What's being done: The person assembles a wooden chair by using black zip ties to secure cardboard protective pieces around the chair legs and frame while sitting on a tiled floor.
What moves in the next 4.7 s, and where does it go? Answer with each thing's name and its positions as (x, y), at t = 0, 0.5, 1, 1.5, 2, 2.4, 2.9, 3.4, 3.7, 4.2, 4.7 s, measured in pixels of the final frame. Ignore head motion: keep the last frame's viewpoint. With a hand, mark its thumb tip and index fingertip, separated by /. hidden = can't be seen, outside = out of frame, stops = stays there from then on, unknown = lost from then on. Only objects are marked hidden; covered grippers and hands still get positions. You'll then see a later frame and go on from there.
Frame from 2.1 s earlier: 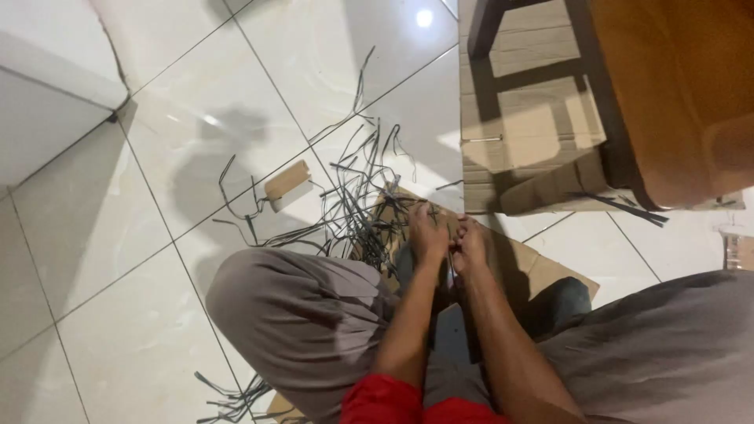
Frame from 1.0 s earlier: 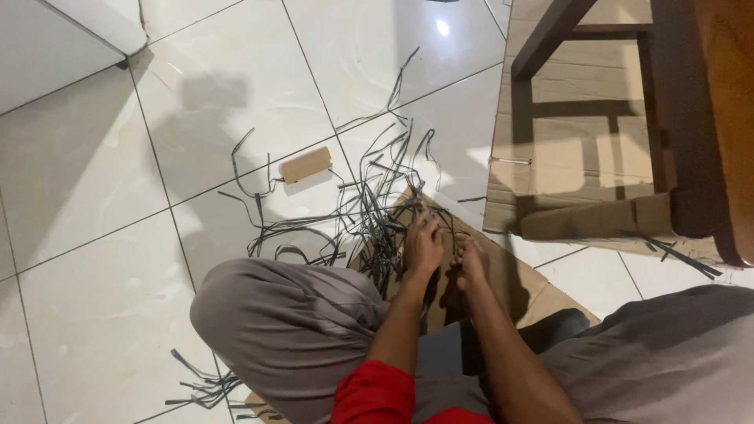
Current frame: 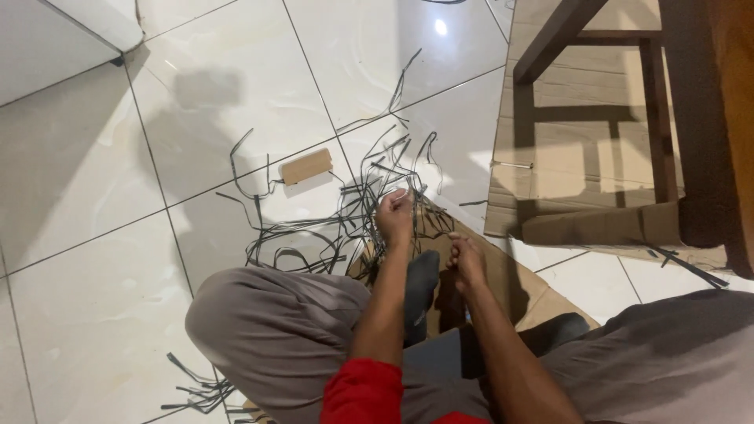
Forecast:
black plastic tie strip: (431, 214) (450, 221) (446, 217) (464, 219) (515, 222) (558, 255) (624, 301) (611, 288) (569, 279) (560, 275) (527, 204)
left hand: (410, 201)/(406, 191) (449, 206)/(442, 197) (407, 191)/(405, 190) (423, 187)/(420, 184) (516, 223)/(508, 216) (565, 227)/(565, 221) (611, 271)/(592, 232) (589, 272)/(583, 239) (611, 285)/(599, 240) (579, 215)/(596, 211) (548, 219)/(540, 223)
right hand: (455, 241)/(451, 235) (458, 230)/(453, 236) (490, 242)/(488, 247) (523, 257)/(519, 263) (518, 240)/(514, 236) (564, 277)/(554, 282) (618, 310)/(613, 313) (615, 283)/(604, 289) (592, 264)/(590, 271) (581, 245)/(575, 256) (592, 254)/(593, 260)

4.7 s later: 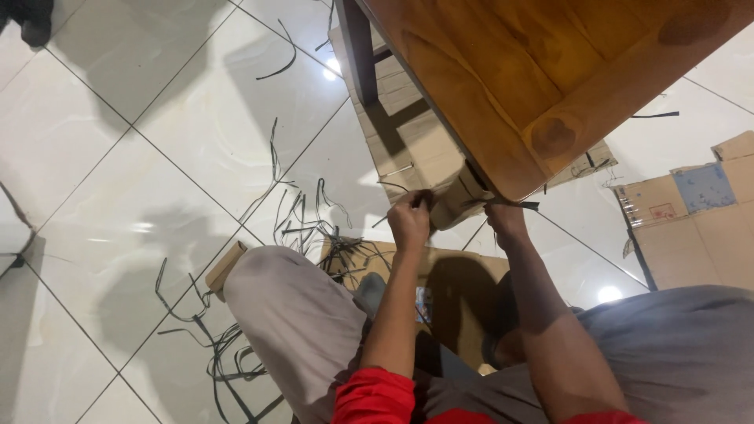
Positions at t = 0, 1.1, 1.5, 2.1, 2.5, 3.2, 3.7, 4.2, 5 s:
black plastic tie strip: (409, 191) (462, 216) (458, 220) (454, 226) (455, 220) (448, 221) (447, 214) stops
left hand: (428, 196)/(426, 201) (455, 218)/(446, 216) (457, 221)/(450, 218) (461, 226)/(458, 226) (453, 230)/(448, 225) (444, 229)/(445, 220) (442, 218)/(443, 211) (444, 226)/(446, 222) (444, 201)/(443, 202)
right hand: (483, 203)/(485, 208) (475, 218)/(470, 224) (463, 233)/(462, 227) (450, 238)/(447, 241) (462, 220)/(463, 223) (453, 215)/(453, 222) (453, 213)/(456, 220) (453, 224)/(448, 217) (454, 214)/(453, 219)

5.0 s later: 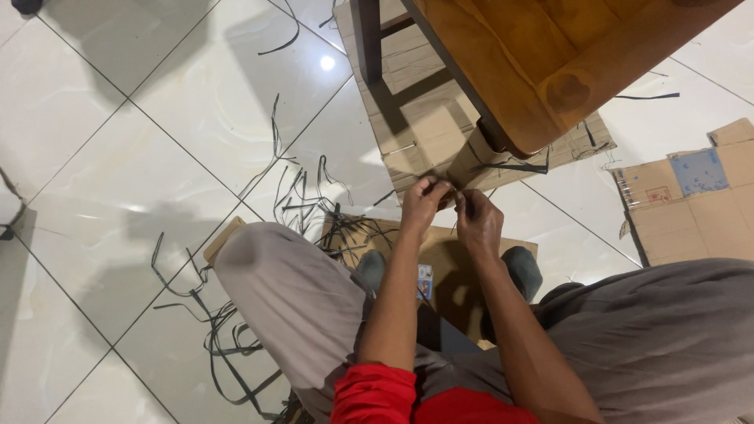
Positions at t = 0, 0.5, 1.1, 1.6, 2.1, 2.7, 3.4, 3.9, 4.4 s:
left hand: (451, 182)/(449, 184) (455, 187)/(455, 189) (452, 197)/(450, 189) (444, 194)/(445, 195) (435, 180)/(435, 182) (440, 187)/(441, 188) (437, 191)/(435, 190) (432, 183)/(431, 184) (435, 184)/(440, 188)
right hand: (460, 194)/(459, 200) (463, 197)/(458, 207) (458, 193)/(457, 200) (463, 198)/(461, 200) (467, 206)/(467, 203) (478, 199)/(470, 200) (477, 200)/(471, 200) (478, 200)/(476, 195) (476, 205)/(472, 201)

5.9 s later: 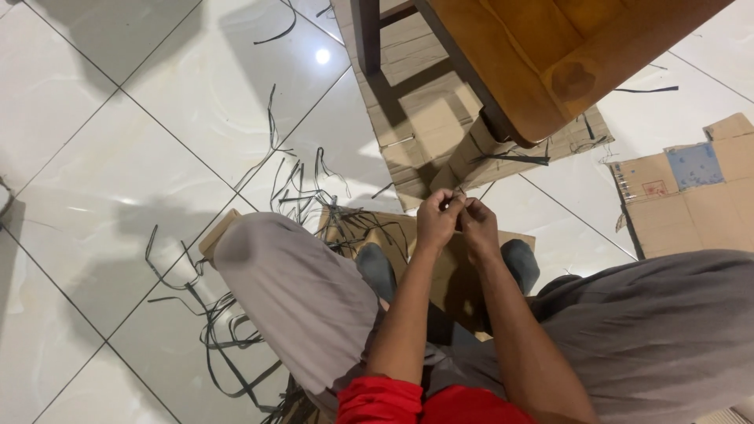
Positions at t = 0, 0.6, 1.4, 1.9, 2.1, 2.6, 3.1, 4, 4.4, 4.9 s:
left hand: (465, 200)/(461, 199) (453, 206)/(459, 200) (446, 191)/(449, 181) (449, 194)/(450, 193) (453, 192)/(453, 190) (454, 184)/(451, 187) (452, 187)/(454, 192) (452, 185)/(455, 190) (457, 186)/(454, 189) (454, 192)/(455, 186)
right hand: (456, 204)/(457, 207) (460, 191)/(462, 196) (462, 188)/(463, 195) (463, 190)/(462, 187) (462, 189)/(461, 185) (464, 191)/(463, 189) (464, 189)/(469, 188) (468, 193)/(462, 190) stops

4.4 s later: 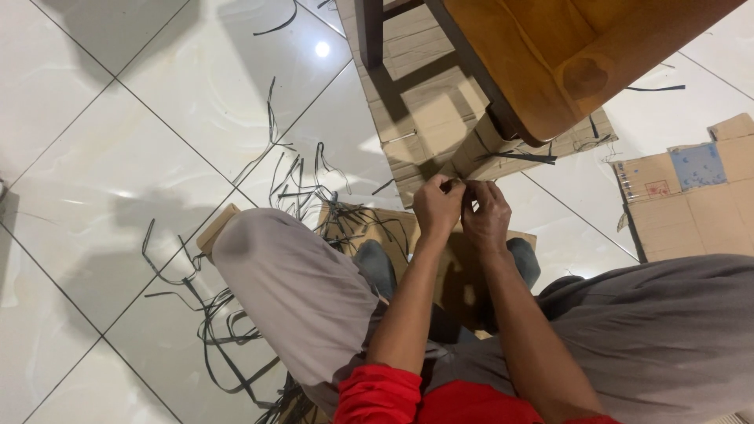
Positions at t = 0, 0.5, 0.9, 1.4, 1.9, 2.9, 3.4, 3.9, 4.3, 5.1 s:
black plastic tie strip: hidden hidden hidden hidden hidden hidden (423, 282) (423, 282) (423, 282) (382, 243)
left hand: (458, 184)/(455, 186) (456, 190)/(456, 184) (456, 188)/(456, 183) (458, 187)/(459, 183) (452, 183)/(451, 181) (453, 179)/(450, 180) (434, 174)/(432, 172) (412, 202)/(411, 200) (396, 222)/(397, 220) (374, 205)/(370, 201)
right hand: (468, 193)/(464, 189) (466, 191)/(465, 186) (468, 188)/(467, 185) (469, 187)/(470, 188) (479, 185)/(481, 187) (472, 203)/(469, 211) (479, 206)/(475, 217) (445, 223)/(449, 230) (416, 230)/(419, 238) (410, 221)/(412, 227)

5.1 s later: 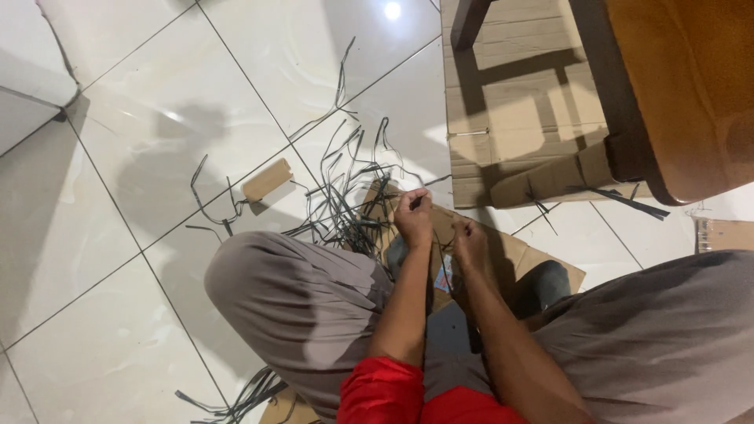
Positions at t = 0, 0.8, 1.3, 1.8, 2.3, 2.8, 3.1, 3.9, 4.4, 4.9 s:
black plastic tie strip: (438, 239) (464, 197) (492, 202) (576, 241) (553, 231) (518, 176) (513, 219) (520, 239) (519, 236) (512, 235)
left hand: (428, 196)/(424, 190) (461, 195)/(457, 196) (489, 218)/(481, 215) (491, 191)/(481, 186) (541, 188)/(531, 181) (482, 189)/(485, 187) (478, 210)/(469, 214) (504, 230)/(494, 226) stops
right hand: (456, 221)/(456, 226) (498, 215)/(479, 223) (497, 219)/(496, 222) (579, 255)/(574, 256) (533, 207)/(526, 210) (530, 217)/(523, 229) (528, 222)/(524, 231) (503, 248)/(502, 243) (491, 248)/(494, 242) (484, 253)/(484, 248)

